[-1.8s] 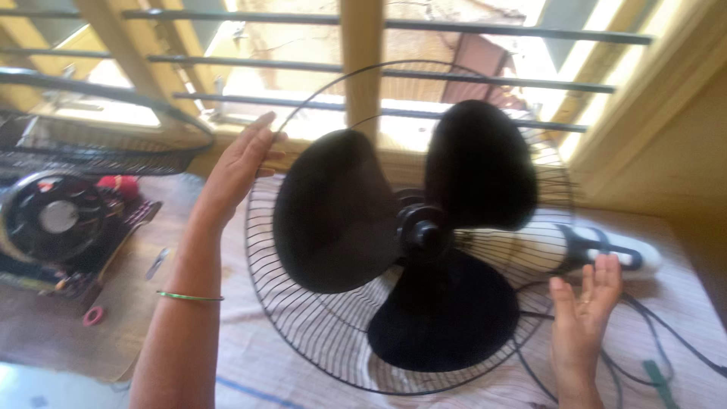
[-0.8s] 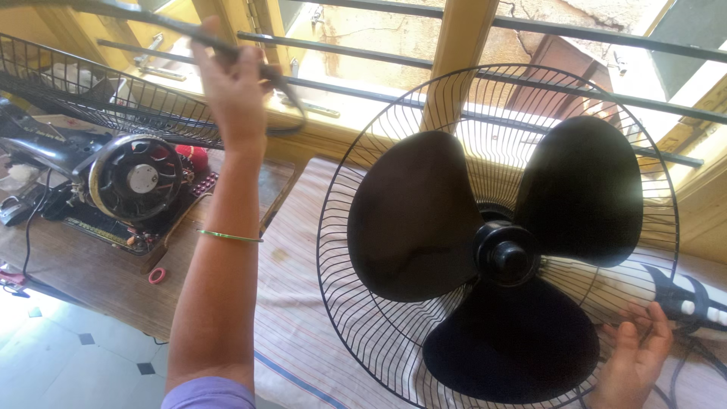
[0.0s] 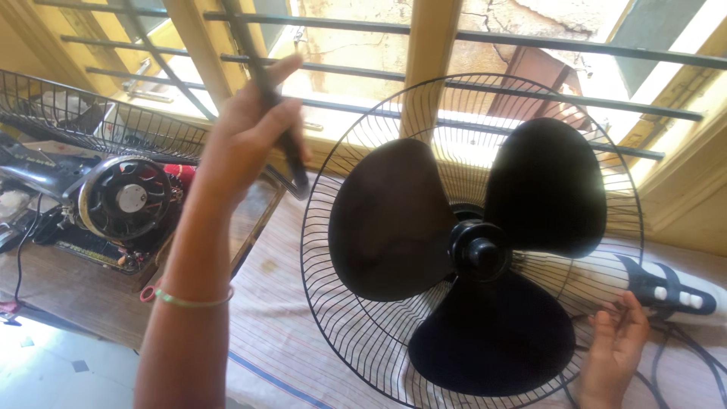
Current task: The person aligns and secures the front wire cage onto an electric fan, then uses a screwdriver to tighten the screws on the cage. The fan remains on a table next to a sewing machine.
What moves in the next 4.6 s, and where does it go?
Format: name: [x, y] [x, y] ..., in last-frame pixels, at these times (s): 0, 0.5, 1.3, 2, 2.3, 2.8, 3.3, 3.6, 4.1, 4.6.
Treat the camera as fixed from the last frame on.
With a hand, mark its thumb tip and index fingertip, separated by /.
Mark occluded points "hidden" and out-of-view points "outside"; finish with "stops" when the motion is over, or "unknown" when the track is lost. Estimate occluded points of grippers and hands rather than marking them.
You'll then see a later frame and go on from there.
black plastic rim ring: [222, 68] [209, 153] [294, 337] [419, 254] [471, 276] [450, 264] [459, 257] [465, 257] [461, 249] [453, 239]
left hand: [293, 106]/[296, 61] [157, 119]/[222, 74] outside/[228, 380] [252, 377]/[270, 332] [301, 342]/[295, 309] [294, 310]/[284, 283] [314, 190]/[310, 171] [323, 193]/[319, 174] [307, 264]/[300, 254] [325, 318]/[310, 304]
right hand: [601, 313]/[624, 293] [629, 332]/[670, 316] [492, 318]/[552, 269] outside [711, 259]/[704, 236] [643, 225]/[654, 205] [659, 232]/[666, 219] [666, 222]/[674, 207] [673, 168]/[679, 149] [599, 95]/[601, 83]

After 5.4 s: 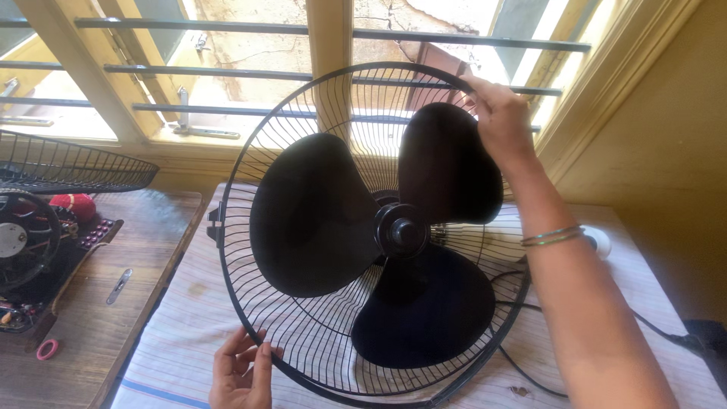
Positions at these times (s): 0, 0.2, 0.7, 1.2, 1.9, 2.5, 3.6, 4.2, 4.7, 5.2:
black plastic rim ring: [374, 233] [373, 230] [361, 220] [347, 223] [356, 225] [359, 223] [362, 227] [361, 227] [339, 218] [346, 198]
left hand: [264, 348]/[244, 329] [267, 351]/[243, 329] [258, 342]/[240, 324] [254, 342]/[231, 328] [249, 332]/[231, 322] [256, 338]/[232, 323] [262, 342]/[243, 327] [252, 340]/[235, 329] [254, 357]/[223, 335] [340, 377]/[314, 340]
right hand: [474, 91]/[464, 71] [494, 111]/[487, 88] [535, 199]/[541, 184] [530, 199]/[528, 189] [489, 100]/[485, 97] [418, 62]/[417, 57] [420, 63]/[407, 54] [517, 152]/[513, 128] [512, 269]/[538, 236] [484, 323]/[502, 288]

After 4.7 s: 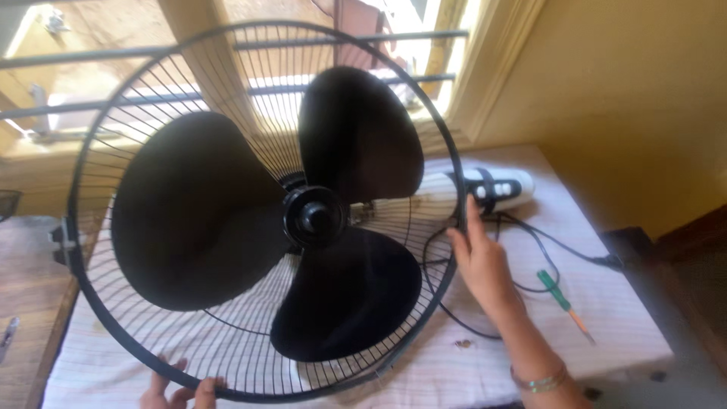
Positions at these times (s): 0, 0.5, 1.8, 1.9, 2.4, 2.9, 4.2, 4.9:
black plastic rim ring: [267, 210] [268, 188] [311, 209] [309, 208] [304, 210] [305, 212] [302, 216] [282, 222]
left hand: [202, 373]/[162, 359] [294, 378]/[263, 344] [138, 338]/[109, 307] [126, 330]/[101, 297] [104, 293]/[111, 261] [76, 259]/[72, 238] [78, 156]/[82, 153] [77, 213]/[56, 192]
right hand: [452, 234]/[473, 196] [431, 293]/[445, 255] [469, 196]/[467, 183] [467, 188]/[464, 177] [461, 170]/[454, 151] [437, 105]/[431, 87] [405, 65]/[395, 65] [449, 92]/[443, 82]

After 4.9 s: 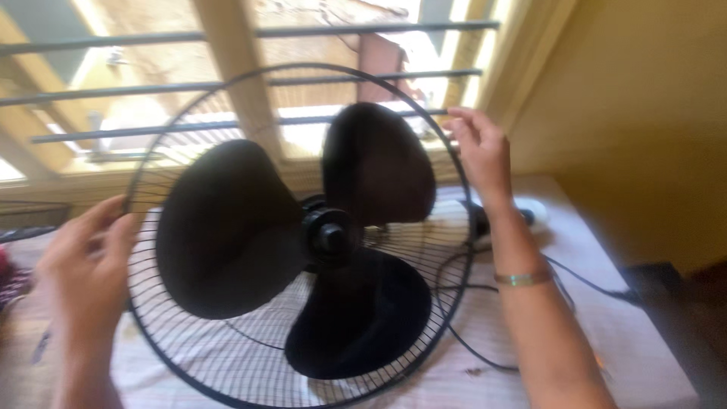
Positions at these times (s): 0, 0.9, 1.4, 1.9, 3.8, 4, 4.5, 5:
black plastic rim ring: [300, 236] [279, 210] [291, 212] [316, 211] [324, 260] stops
front wire cage with black Keeline disc: [28, 218] [28, 218] [28, 218] [28, 218] [28, 218] outside hidden outside
left hand: [130, 219]/[114, 201] [292, 374]/[254, 343] [292, 380]/[257, 342] [287, 393]/[288, 383] outside outside unknown
right hand: [457, 121]/[451, 112] [438, 308]/[460, 271] [436, 308]/[455, 273] outside/[330, 386] [343, 388]/[339, 384] [342, 384]/[337, 380] [336, 390]/[326, 371] [400, 359]/[379, 260]

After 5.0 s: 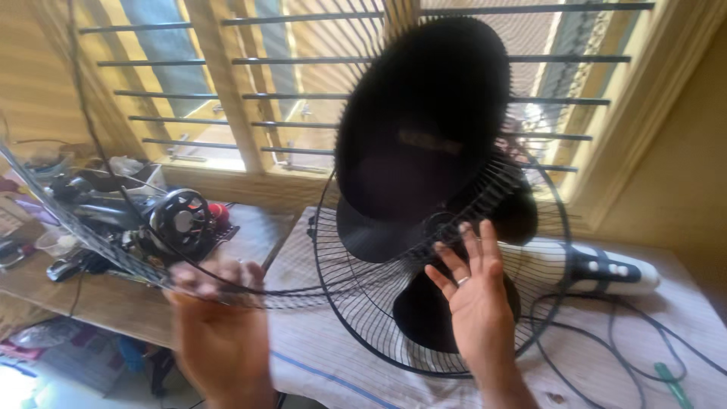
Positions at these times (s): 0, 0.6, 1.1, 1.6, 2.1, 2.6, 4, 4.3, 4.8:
black plastic rim ring: [441, 259] [441, 259] [441, 259] [441, 259] [441, 259] [441, 259] [433, 232] [429, 225] [420, 224]
front wire cage with black Keeline disc: [398, 125] [564, 176] [468, 238] [469, 260] [483, 264] [479, 255] [460, 248] [461, 257] [448, 242]
left hand: [174, 294]/[186, 285] [295, 318]/[315, 277] [294, 292]/[316, 281] [295, 285]/[311, 298] [313, 275]/[316, 252] [316, 256]/[318, 236] [340, 254]/[319, 242] [337, 253]/[316, 242] [327, 250]/[317, 242]
right hand: [497, 262]/[487, 222] [688, 275]/[619, 271] [617, 166]/[593, 179] [598, 181]/[578, 189] [600, 214]/[591, 205] [585, 218]/[589, 209] [556, 214]/[574, 186] [585, 226]/[584, 219] [559, 208]/[564, 192]

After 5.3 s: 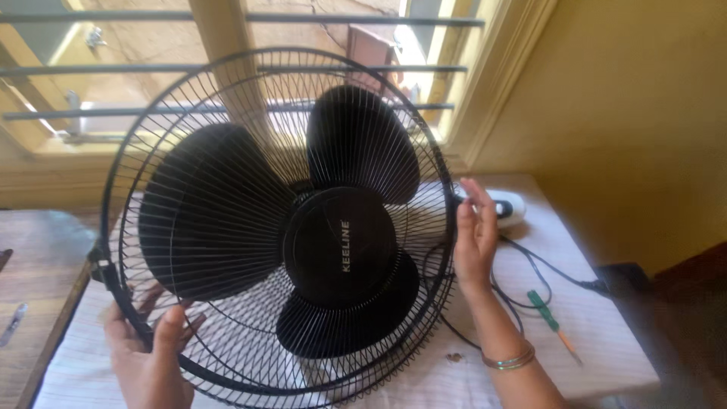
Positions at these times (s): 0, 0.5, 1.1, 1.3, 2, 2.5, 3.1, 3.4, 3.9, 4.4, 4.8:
black plastic rim ring: [278, 220] [278, 212] [274, 210] [270, 209] [275, 211] [278, 204] [272, 208] [270, 206] [274, 207] [276, 207] [279, 210]
front wire cage with black Keeline disc: [333, 244] [337, 242] [326, 228] [328, 222] [331, 218] [330, 210] [326, 220] [330, 217] [334, 217] [333, 220] [340, 219]
left hand: [176, 307]/[133, 287] [171, 304]/[137, 287] [161, 312]/[128, 288] [167, 321]/[133, 290] [280, 377]/[213, 341] [257, 364]/[212, 336] [271, 372]/[212, 348] [266, 369]/[209, 349] [260, 368]/[208, 344] [233, 361]/[179, 341] [230, 364]/[181, 338]
right hand: [466, 203]/[468, 180] [469, 283]/[485, 255] [451, 248]/[470, 216] [445, 239]/[467, 209] [459, 233]/[462, 215] [456, 244]/[434, 228] [463, 219]/[454, 203] [457, 216]/[448, 206] [465, 206]/[452, 197] [453, 199]/[459, 175] [382, 244]/[404, 179]

